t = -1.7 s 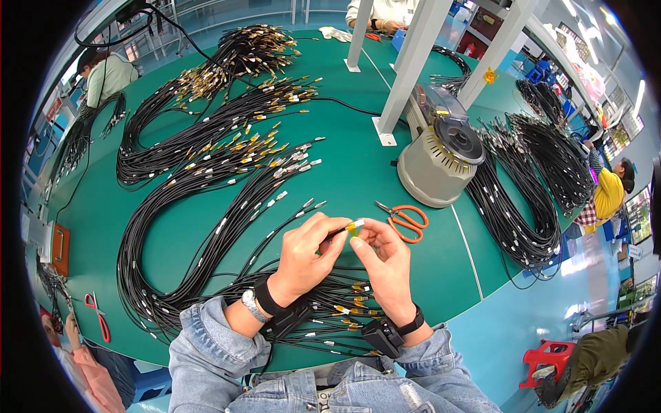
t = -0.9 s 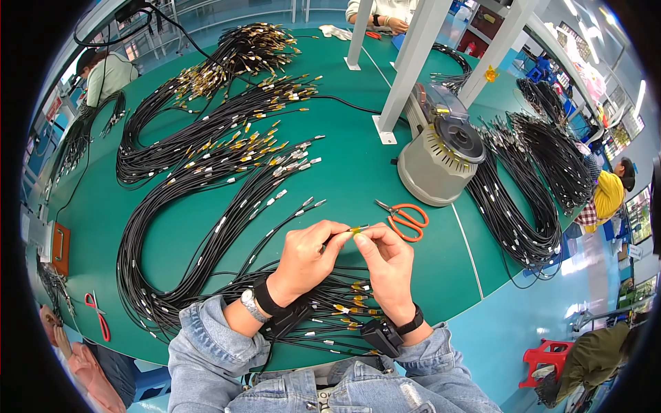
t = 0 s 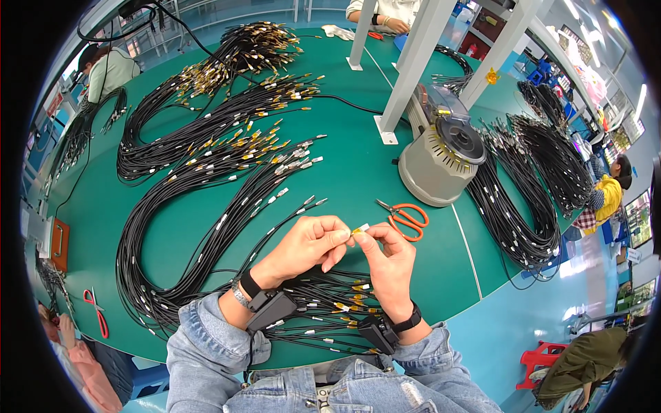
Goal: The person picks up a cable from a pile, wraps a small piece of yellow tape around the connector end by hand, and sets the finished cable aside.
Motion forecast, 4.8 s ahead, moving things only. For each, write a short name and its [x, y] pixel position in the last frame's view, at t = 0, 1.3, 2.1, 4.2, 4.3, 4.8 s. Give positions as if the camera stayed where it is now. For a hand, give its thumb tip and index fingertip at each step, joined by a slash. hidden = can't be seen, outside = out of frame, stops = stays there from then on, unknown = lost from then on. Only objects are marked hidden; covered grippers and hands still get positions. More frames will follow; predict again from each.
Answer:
black cable with metal connector: [348, 236] [337, 253] [337, 253] hidden hidden hidden
black cable with metal connector: [292, 216] hidden [293, 213] [316, 243] stops
small piece of yellow tape: [357, 231] [362, 257] [362, 257] hidden hidden hidden
small piece of yellow tape: hidden [477, 162] [385, 195] [340, 233] stops
left hand: [348, 231]/[349, 245] [335, 230]/[333, 223] [291, 218]/[285, 213] [332, 241]/[334, 232] stops
right hand: [359, 236]/[360, 236] [478, 169]/[473, 172] [391, 199]/[390, 209] [344, 240]/[348, 241] stops

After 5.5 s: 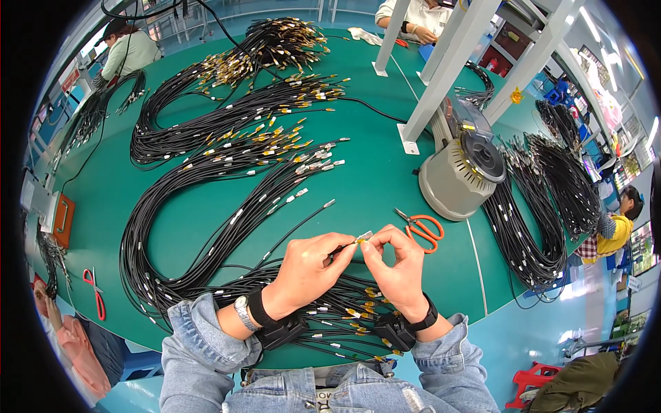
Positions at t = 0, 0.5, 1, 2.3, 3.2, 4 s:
right hand: [363, 246]/[369, 249] [363, 247]/[368, 249] [364, 247]/[367, 248] [361, 250]/[363, 248] [358, 247]/[356, 244] [362, 250]/[359, 251]

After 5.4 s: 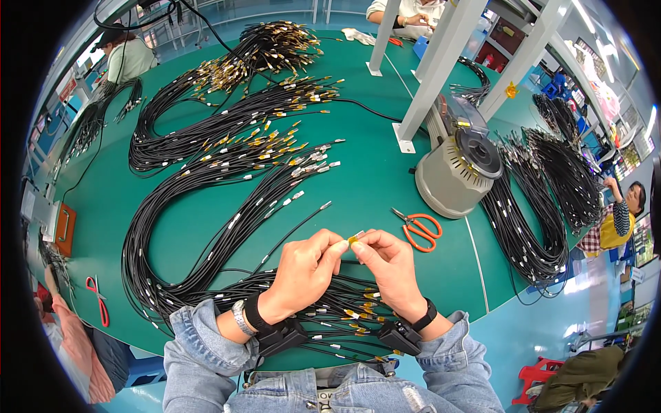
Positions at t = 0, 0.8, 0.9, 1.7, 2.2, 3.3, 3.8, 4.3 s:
black cable with metal connector: [341, 245] [344, 256] [343, 260] [337, 255] [337, 255] hidden hidden hidden
black cable with metal connector: [301, 224] [301, 224] [301, 224] [315, 224] [321, 223] [331, 245] stops
small piece of yellow tape: [352, 240] [353, 250] [351, 256] [364, 256] [364, 256] hidden hidden hidden
small piece of yellow tape: hidden hidden hidden hidden [474, 173] [350, 240] stops
left hand: [343, 245]/[340, 252] [345, 249]/[341, 275] [344, 252]/[340, 278] [330, 237]/[327, 227] [314, 229]/[308, 224] [341, 242]/[342, 241] stops
right hand: [355, 248]/[353, 247] [353, 250]/[353, 246] [352, 256]/[351, 252] [489, 190]/[478, 190] [480, 174]/[472, 176] [352, 246]/[351, 249] stops

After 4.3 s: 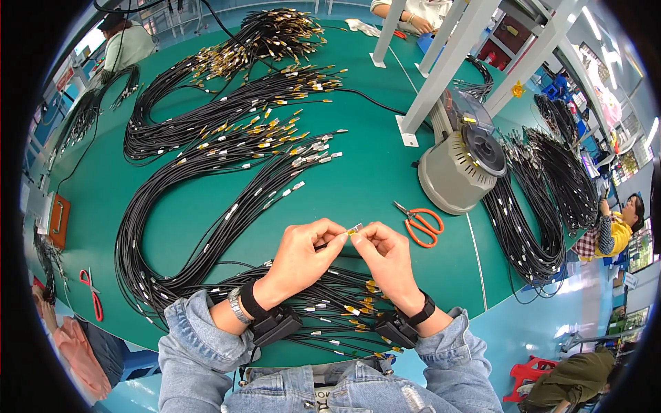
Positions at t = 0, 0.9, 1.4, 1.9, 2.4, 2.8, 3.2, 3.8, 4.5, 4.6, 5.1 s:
black cable with metal connector: [333, 240] [334, 241] [340, 238] [338, 237] [338, 235] [338, 237] [339, 238] [338, 241] [338, 252] stops
small piece of yellow tape: [353, 232] [354, 233] [355, 232] [352, 232] [349, 229] [350, 232] [350, 234] [348, 236] [345, 247] [346, 247] [357, 250]
left hand: [344, 237]/[342, 237] [344, 239]/[343, 239] [340, 242]/[349, 224] [336, 241]/[347, 227] [341, 236]/[344, 223] [341, 238]/[339, 235] [338, 238]/[339, 239] [339, 235]/[341, 252] [338, 250]/[334, 268] [337, 249]/[333, 267] [342, 255]/[335, 249]
right hand: [355, 238]/[354, 243] [355, 236]/[354, 241] [354, 236]/[353, 242] [356, 238]/[352, 243] [354, 238]/[350, 241] [352, 238]/[348, 241] [353, 239]/[348, 240] [350, 242]/[348, 239] [345, 248]/[344, 246] [346, 248]/[345, 247] [441, 188]/[432, 184]

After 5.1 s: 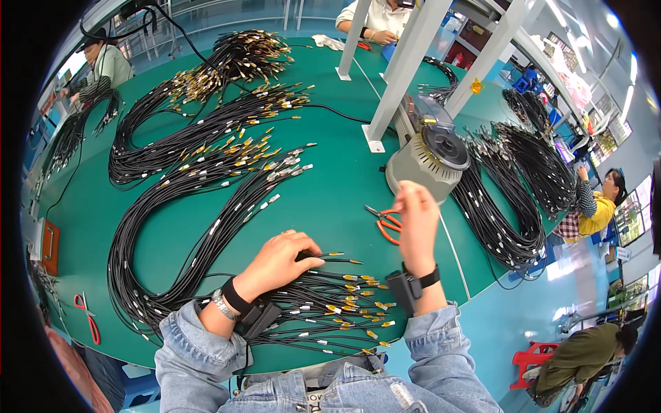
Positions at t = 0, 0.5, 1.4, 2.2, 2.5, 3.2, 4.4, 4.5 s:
black cable with metal connector: [256, 210] [256, 210] [259, 205] [281, 237] [284, 241] [286, 245] [292, 242] [292, 242]
small piece of yellow tape: hidden [433, 160] [345, 208] [316, 241] [311, 243] stops
left hand: [320, 259]/[313, 255] [261, 226]/[257, 216] [268, 217]/[261, 210] [299, 242]/[294, 236] [300, 247]/[298, 241] [303, 251]/[302, 246] [299, 251]/[305, 238] [299, 251]/[305, 238]
right hand: [406, 188]/[399, 185] [444, 163]/[435, 165] [348, 212]/[346, 221] [317, 246]/[315, 252] [313, 247]/[312, 254] stops

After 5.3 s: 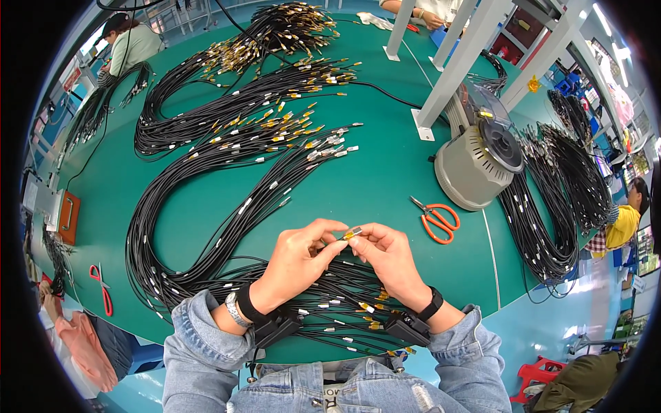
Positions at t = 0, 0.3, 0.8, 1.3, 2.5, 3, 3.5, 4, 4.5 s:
small piece of yellow tape: [349, 235] [349, 234] [343, 226] [346, 231] [344, 240] [345, 242] [352, 241] [371, 243] [371, 243]
left hand: [342, 245]/[342, 238] [339, 240]/[334, 236] [333, 234]/[330, 237] [336, 237]/[331, 241] [337, 239]/[338, 256] [343, 242]/[341, 261] [345, 246]/[343, 258] [333, 236]/[330, 231] [273, 184]/[269, 178]
right hand: [353, 241]/[347, 236] [352, 240]/[346, 232] [353, 244]/[345, 223] [350, 242]/[349, 241] [350, 245]/[348, 245] [350, 241]/[348, 243] [357, 242]/[351, 235] [486, 164]/[477, 160] [493, 152]/[490, 151]

